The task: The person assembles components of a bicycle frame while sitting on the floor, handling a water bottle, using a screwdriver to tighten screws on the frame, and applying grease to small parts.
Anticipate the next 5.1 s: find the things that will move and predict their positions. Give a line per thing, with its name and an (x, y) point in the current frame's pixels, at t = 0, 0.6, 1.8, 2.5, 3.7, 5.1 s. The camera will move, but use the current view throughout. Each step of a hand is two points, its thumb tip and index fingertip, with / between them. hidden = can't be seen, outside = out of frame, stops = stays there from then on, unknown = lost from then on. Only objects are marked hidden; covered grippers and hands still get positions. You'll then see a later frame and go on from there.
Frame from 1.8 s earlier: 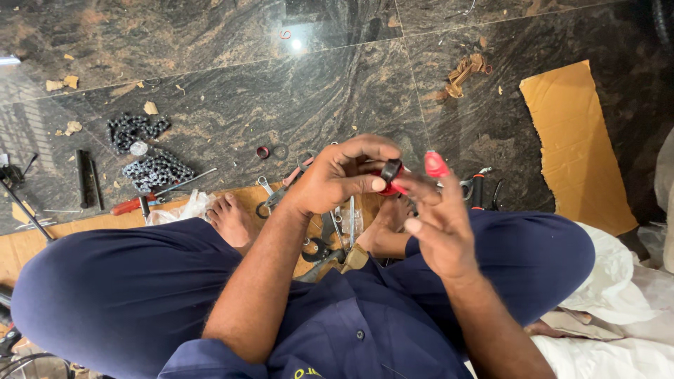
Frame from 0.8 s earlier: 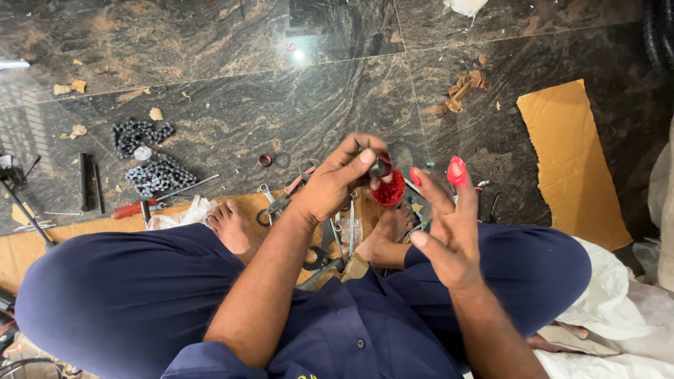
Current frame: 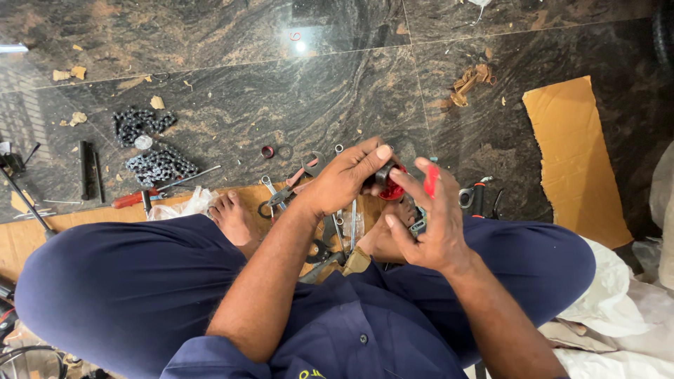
black metal bearing cup: (385, 174) (396, 165) (378, 167) (362, 148) (248, 145) (248, 145)
left hand: (384, 150)/(393, 169) (389, 179)/(396, 162) (379, 142)/(391, 167) (362, 168)/(358, 141) (289, 203)/(288, 201) (396, 180)/(402, 155)
right hand: (392, 213)/(432, 173) (437, 227)/(428, 160) (385, 207)/(433, 164) (460, 204)/(436, 145) (424, 188)/(424, 143) (404, 214)/(440, 178)

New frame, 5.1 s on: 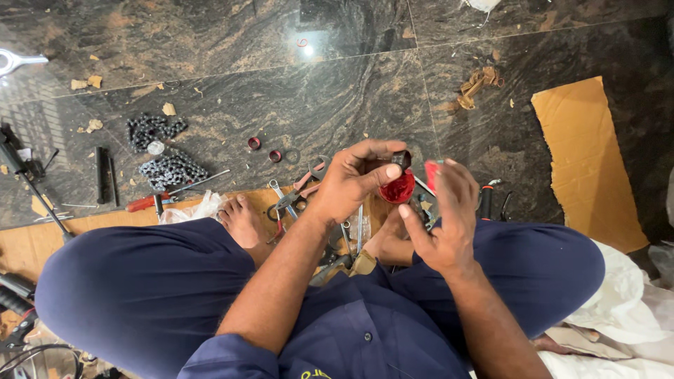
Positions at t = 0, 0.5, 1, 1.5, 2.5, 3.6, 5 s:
black metal bearing cup: (401, 160) (400, 161) (405, 169) (401, 173) (402, 169) (404, 173) (392, 170)
left hand: (396, 172)/(403, 149) (396, 174)/(403, 151) (397, 180)/(408, 157) (394, 187)/(401, 160) (394, 181)/(398, 161) (393, 181)/(398, 168) (379, 160)/(395, 156)
right hand: (405, 205)/(437, 168) (431, 191)/(414, 170) (415, 216)/(448, 165) (423, 222)/(449, 156) (421, 218)/(448, 159) (407, 208)/(442, 166) (412, 229)/(459, 162)

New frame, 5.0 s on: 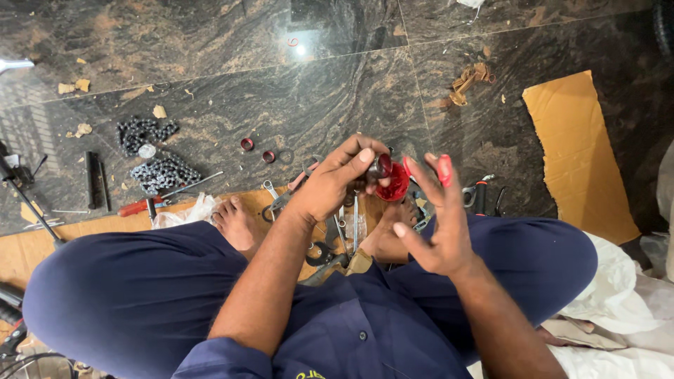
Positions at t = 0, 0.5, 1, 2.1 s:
left hand: (369, 154)/(384, 151) (375, 152)/(386, 167) (382, 176)/(391, 161) (380, 182)/(388, 163)
right hand: (401, 224)/(448, 157) (393, 209)/(422, 182) (384, 224)/(425, 169) (379, 222)/(421, 170)

